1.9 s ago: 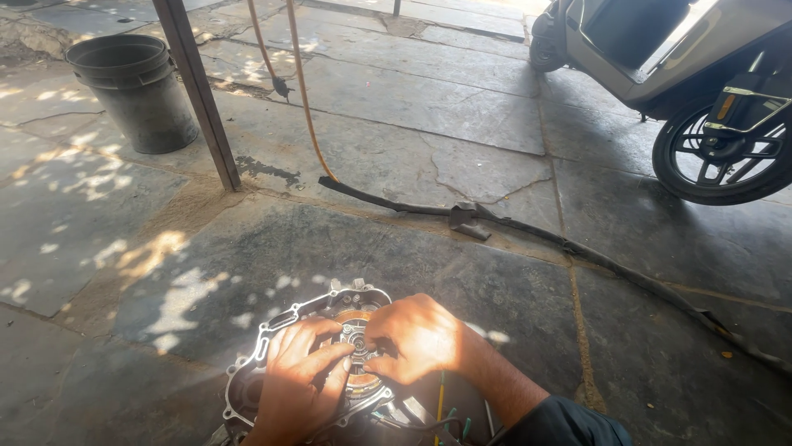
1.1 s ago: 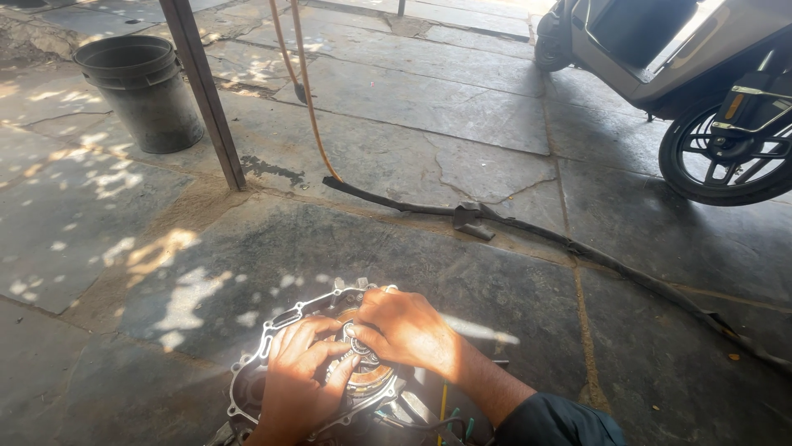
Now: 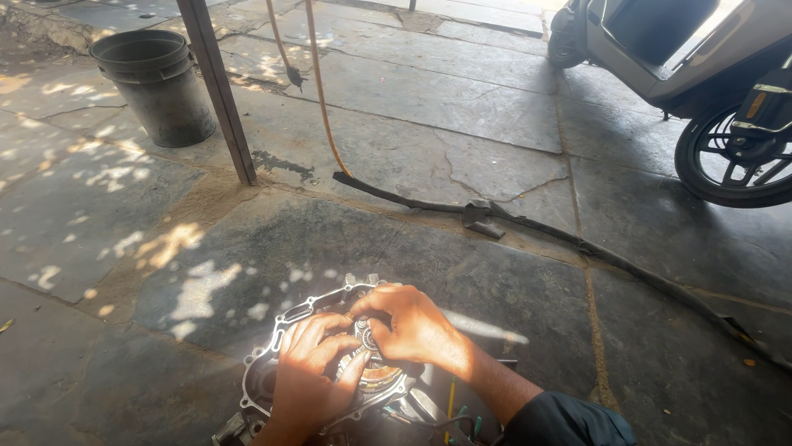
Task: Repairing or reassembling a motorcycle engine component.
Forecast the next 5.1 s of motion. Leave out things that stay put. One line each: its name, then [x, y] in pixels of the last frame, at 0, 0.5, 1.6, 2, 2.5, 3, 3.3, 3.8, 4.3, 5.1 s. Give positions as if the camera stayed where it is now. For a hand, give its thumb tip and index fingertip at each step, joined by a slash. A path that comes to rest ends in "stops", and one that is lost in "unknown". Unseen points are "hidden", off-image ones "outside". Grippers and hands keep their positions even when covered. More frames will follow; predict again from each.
right hand: [367, 328]/[357, 312] [359, 329]/[356, 307] [359, 326]/[356, 305] [360, 331]/[354, 313] [361, 328]/[355, 309] [358, 330]/[353, 314] [360, 328]/[357, 309] [390, 335]/[387, 323] [389, 336]/[380, 325] [385, 334]/[388, 322]

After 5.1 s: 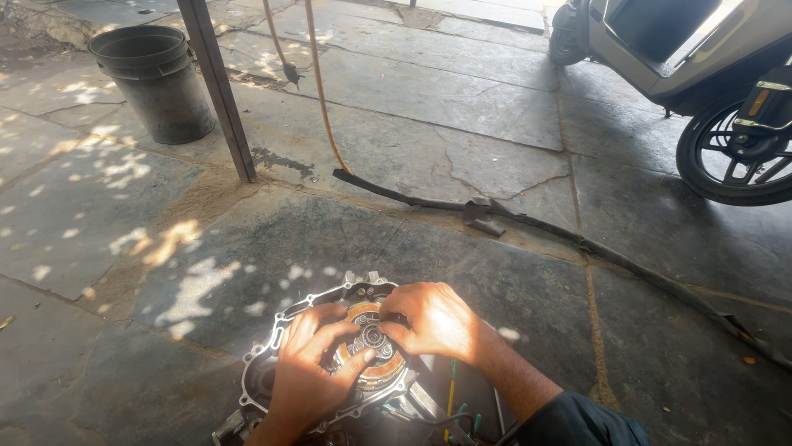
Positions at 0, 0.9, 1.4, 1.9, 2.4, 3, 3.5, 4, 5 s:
right hand: [387, 330]/[389, 318] [386, 330]/[385, 318] [393, 331]/[382, 326] [387, 365]/[408, 350] [384, 365]/[390, 346] [390, 367]/[396, 353] [390, 366]/[385, 356] [390, 364]/[386, 353] [375, 366]/[398, 350]

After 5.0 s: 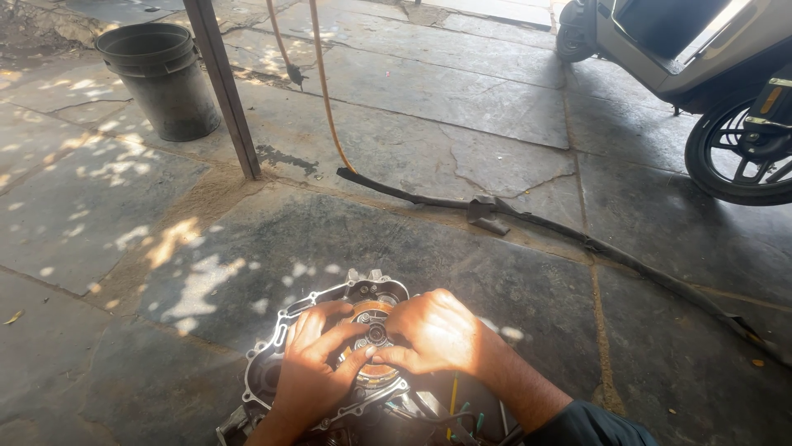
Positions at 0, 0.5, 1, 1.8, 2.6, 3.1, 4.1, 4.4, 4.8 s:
left hand: [368, 352]/[362, 332] [367, 352]/[362, 331] [369, 349]/[363, 328] [370, 340]/[371, 327] [378, 340]/[367, 331] [372, 345]/[373, 333] [364, 360]/[361, 291] [360, 349]/[356, 288] [368, 354]/[354, 287]
right hand: [382, 358]/[406, 343] [388, 358]/[403, 343] [395, 354]/[396, 342] [386, 347]/[396, 338] [393, 346]/[393, 331] [407, 336]/[403, 320] [392, 344]/[385, 299] [397, 352]/[381, 299] [394, 353]/[393, 291]

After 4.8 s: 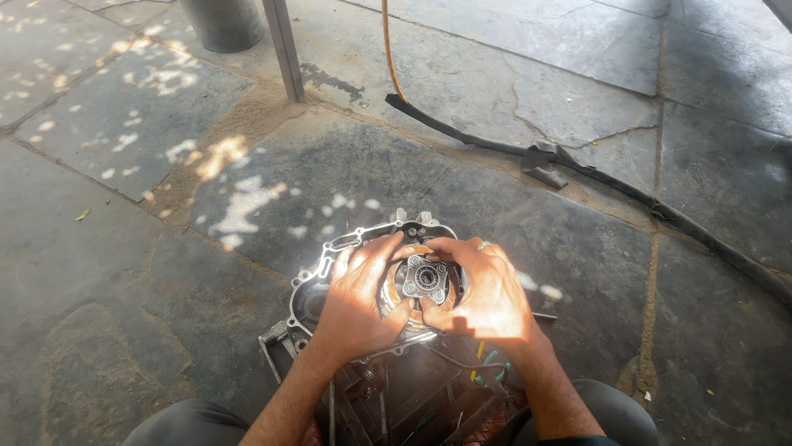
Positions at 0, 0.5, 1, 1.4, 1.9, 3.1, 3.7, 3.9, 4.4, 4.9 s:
right hand: [430, 306]/[435, 243] [426, 307]/[435, 237] [428, 303]/[440, 234] [429, 305]/[433, 238] [430, 305]/[441, 232] [434, 308]/[438, 241] [420, 298]/[416, 281] [408, 291]/[424, 288] [413, 294]/[411, 280] [413, 294]/[414, 284]

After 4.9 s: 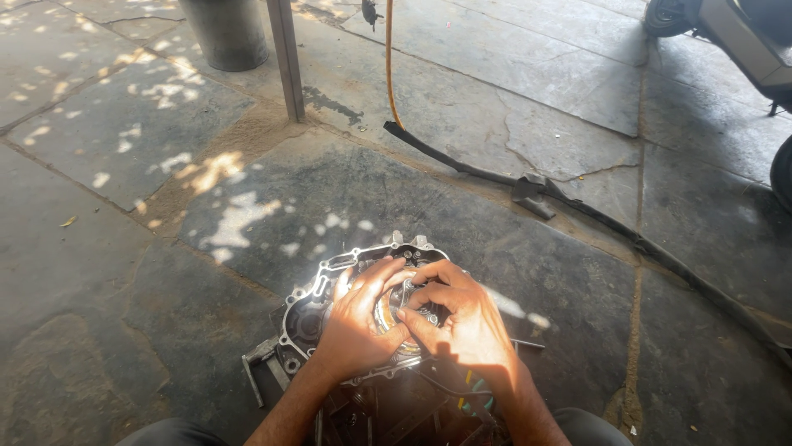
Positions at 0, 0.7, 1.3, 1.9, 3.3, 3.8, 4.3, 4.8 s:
right hand: [409, 319]/[410, 310] [408, 320]/[414, 312] [411, 324]/[406, 308] [407, 320]/[411, 309] [411, 322]/[412, 312] [412, 321]/[409, 305] [409, 323]/[406, 313] [424, 318]/[436, 311]

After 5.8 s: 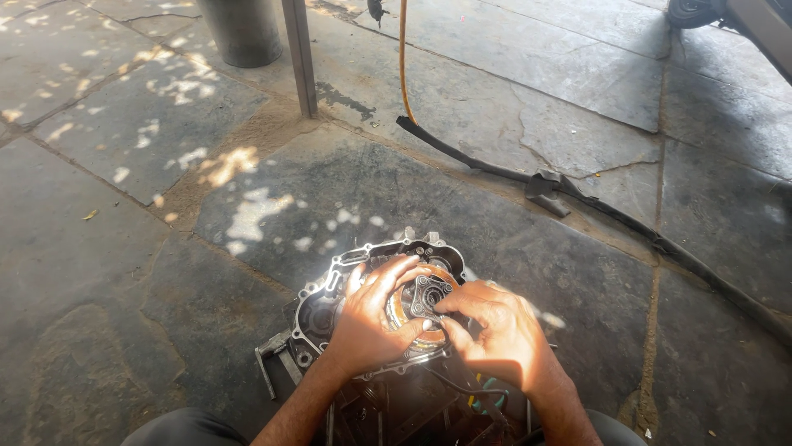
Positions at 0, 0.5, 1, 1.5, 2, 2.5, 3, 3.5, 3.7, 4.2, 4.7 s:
right hand: [446, 327]/[443, 306] [439, 328]/[442, 301] [451, 319]/[443, 295] [453, 290]/[451, 276] [454, 296]/[448, 277] [452, 287]/[451, 271] [452, 267]/[457, 278] [451, 290]/[447, 276] [420, 308]/[425, 290] [416, 314]/[418, 299] [413, 316]/[411, 298]

